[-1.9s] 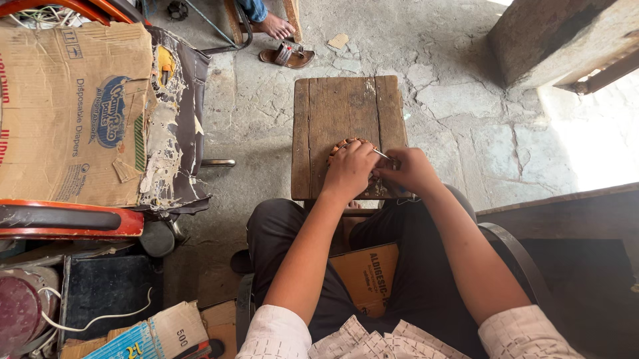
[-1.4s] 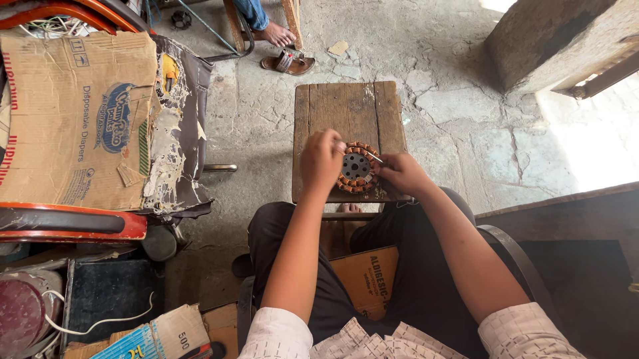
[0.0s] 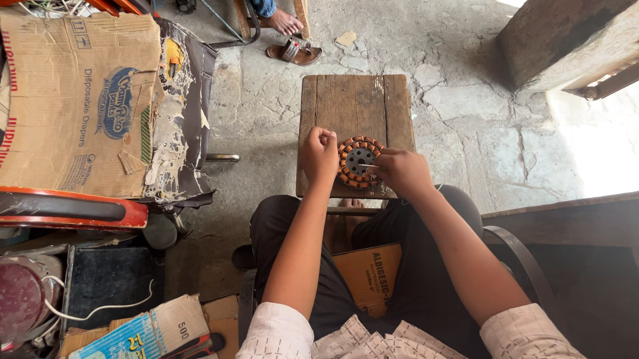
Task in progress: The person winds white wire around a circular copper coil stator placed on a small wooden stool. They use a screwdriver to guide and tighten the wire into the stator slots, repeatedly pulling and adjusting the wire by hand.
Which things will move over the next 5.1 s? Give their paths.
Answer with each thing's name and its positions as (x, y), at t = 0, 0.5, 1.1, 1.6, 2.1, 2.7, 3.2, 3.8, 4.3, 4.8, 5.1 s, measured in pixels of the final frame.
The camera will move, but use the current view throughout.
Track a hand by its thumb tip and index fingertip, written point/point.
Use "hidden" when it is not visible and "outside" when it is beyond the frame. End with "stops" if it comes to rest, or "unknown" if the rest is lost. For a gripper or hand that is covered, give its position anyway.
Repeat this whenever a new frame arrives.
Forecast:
yellow-handled screwdriver: (375, 167) (401, 152) (387, 171) (409, 145) (395, 156) (385, 157) (394, 155) (405, 126) (434, 122) (416, 132) (452, 117)
thin white wire: (367, 172) (378, 172) (373, 172) (384, 171) (378, 159) (379, 149) (377, 146) (402, 175) (393, 122) (401, 124) (410, 150)
left hand: (333, 132)/(328, 138) (365, 143)/(360, 137) (369, 161)/(366, 160) (376, 170)/(378, 161) (373, 134)/(370, 136) (381, 128)/(377, 129) (376, 124)/(370, 128) (377, 162)/(374, 160) (367, 131)/(363, 132) (402, 94)/(395, 92) (419, 156)/(415, 136)
right hand: (369, 173)/(379, 168) (390, 143)/(393, 161) (378, 182)/(386, 165) (392, 145)/(394, 151) (385, 162)/(387, 159) (377, 161)/(382, 154) (376, 157)/(386, 157) (384, 134)/(398, 134) (418, 144)/(420, 108) (391, 141)/(406, 144) (419, 125)/(428, 128)

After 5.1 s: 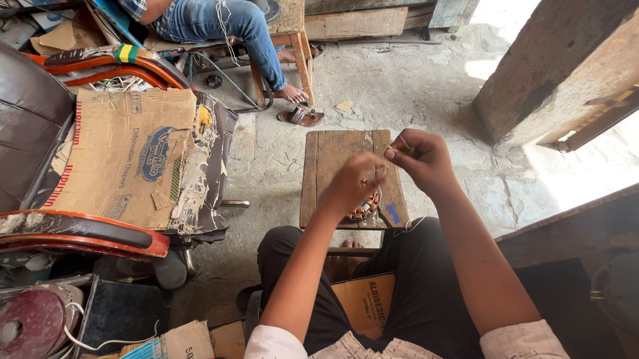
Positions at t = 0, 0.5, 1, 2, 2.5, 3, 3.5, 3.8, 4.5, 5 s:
yellow-handled screwdriver: (409, 149) (501, 166) (402, 187) (387, 185) (387, 187) (375, 196) (388, 196) (444, 178) hidden hidden
thin white wire: (383, 175) (394, 207) (388, 200) (376, 201) (377, 204) (373, 206) (378, 200) (389, 198) (384, 199) (389, 204)
left hand: (391, 179)/(387, 165) (366, 203)/(368, 201) (365, 199)/(365, 198) (361, 199)/(366, 195) (372, 197)/(369, 195) (367, 199)/(362, 199) (376, 205)/(369, 199) (359, 182)/(355, 184) (339, 150)/(341, 162) (337, 161)/(335, 165)
right hand: (386, 155)/(394, 157) (480, 161)/(522, 152) (390, 179)/(393, 178) (379, 184)/(382, 184) (375, 188)/(379, 188) (371, 205)/(373, 195) (387, 184)/(390, 189) (444, 169)/(435, 179) (425, 171)/(429, 171) (452, 169)/(447, 171)

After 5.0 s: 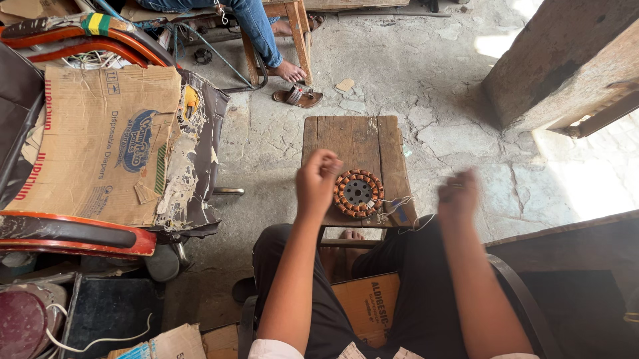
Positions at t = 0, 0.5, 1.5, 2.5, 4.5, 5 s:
yellow-handled screwdriver: hidden (419, 181) (450, 175) (413, 182) hidden (413, 182)
left hand: (341, 156)/(338, 160) (368, 193)/(366, 190) (372, 198)/(370, 195) (381, 196)/(371, 201) (335, 170)/(334, 171) (368, 201)/(367, 199)
right hand: (469, 165)/(463, 166) (409, 179)/(414, 168) (440, 169)/(445, 168) (400, 180)/(409, 167) unknown

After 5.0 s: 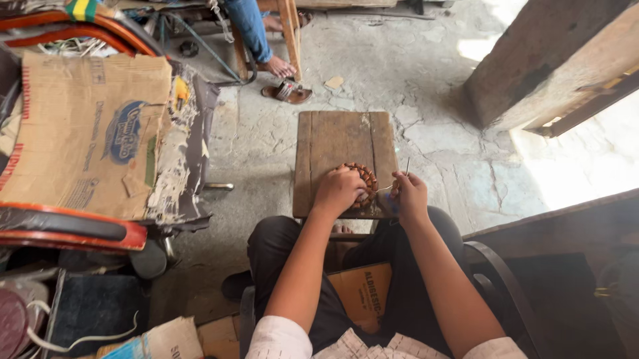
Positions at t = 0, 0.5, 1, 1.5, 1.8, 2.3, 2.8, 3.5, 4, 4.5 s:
yellow-handled screwdriver: (406, 174) (399, 174) (395, 170) (402, 168) (390, 176) (400, 178) (461, 173) (440, 171) (378, 187) (384, 188)
thin white wire: (384, 188) (383, 189) (383, 189) (387, 189) (368, 187) (378, 188) (389, 188) (393, 195) (374, 198) (375, 196)
left hand: (364, 192)/(362, 191) (365, 190)/(361, 190) (363, 186)/(367, 178) (359, 187)/(359, 187) (373, 173)/(354, 177) (345, 168)/(315, 175) (215, 151)/(237, 167) (364, 197)/(362, 188) (364, 193)/(364, 188) (363, 188)/(363, 184)
right hand: (395, 171)/(391, 171) (390, 172)/(387, 174) (389, 170)/(387, 172) (394, 169)/(394, 170) (377, 177)/(378, 176) (402, 179)/(408, 189) (455, 161)/(454, 172) (429, 180)/(438, 177) (383, 193)/(381, 187) (379, 202)/(386, 193)

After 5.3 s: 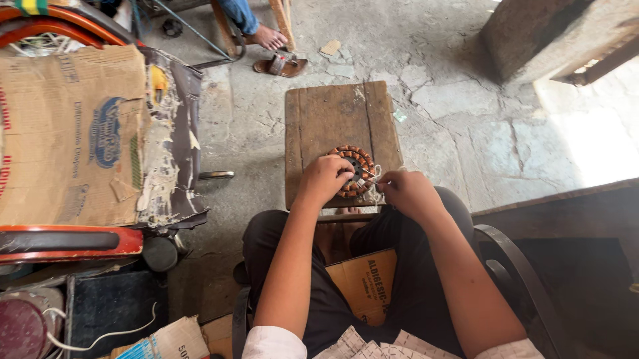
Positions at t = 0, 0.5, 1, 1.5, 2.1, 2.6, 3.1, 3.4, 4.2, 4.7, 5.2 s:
yellow-handled screwdriver: (384, 184) (388, 183) (386, 183) (384, 184) (373, 192) (382, 192) (385, 185) (389, 183) (384, 188) (373, 195) hidden
thin white wire: (375, 179) (374, 183) (375, 184) (372, 183) (374, 180) (375, 180) (375, 183) (377, 184) (379, 181) (389, 179) (399, 172)
left hand: (352, 175)/(351, 171) (352, 174)/(351, 170) (332, 159)/(322, 152) (328, 158)/(316, 163) (328, 160)/(316, 167) (338, 157)/(335, 159) (357, 177)/(358, 173) (361, 176)/(362, 173) (361, 169)/(361, 166) (360, 174)/(361, 170) (340, 154)/(340, 152)
right hand: (383, 186)/(384, 184) (380, 188)/(381, 177) (381, 186)/(386, 183) (379, 187)/(382, 181) (371, 194)/(379, 193) (379, 194)/(384, 186) (385, 187)/(384, 183) (393, 186)/(391, 181) (382, 192)/(385, 185) (371, 199)/(381, 194) (456, 158)/(452, 154)

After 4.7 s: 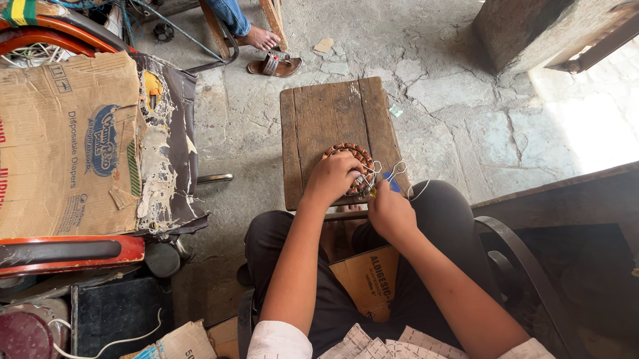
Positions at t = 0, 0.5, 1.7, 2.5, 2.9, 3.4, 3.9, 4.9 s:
yellow-handled screwdriver: (372, 191) hidden (455, 140) (375, 187) (460, 145) (494, 126) (539, 101) (376, 182)
thin white wire: (387, 176) (397, 167) (400, 198) (432, 190) (392, 175) (395, 181) (406, 216) (406, 216)
left hand: (358, 171)/(359, 168) (337, 153)/(338, 150) (359, 175)/(355, 173) (354, 164)/(355, 160) (349, 160)/(351, 156) (355, 165)/(356, 159) (358, 177)/(356, 171) (357, 171)/(352, 172)
right hand: (371, 196)/(380, 190) (453, 151)/(450, 147) (444, 147)/(452, 131) (372, 189)/(375, 183) (460, 142)/(456, 138) (592, 97)/(608, 86) (515, 111)/(549, 82) (384, 189)/(381, 176)

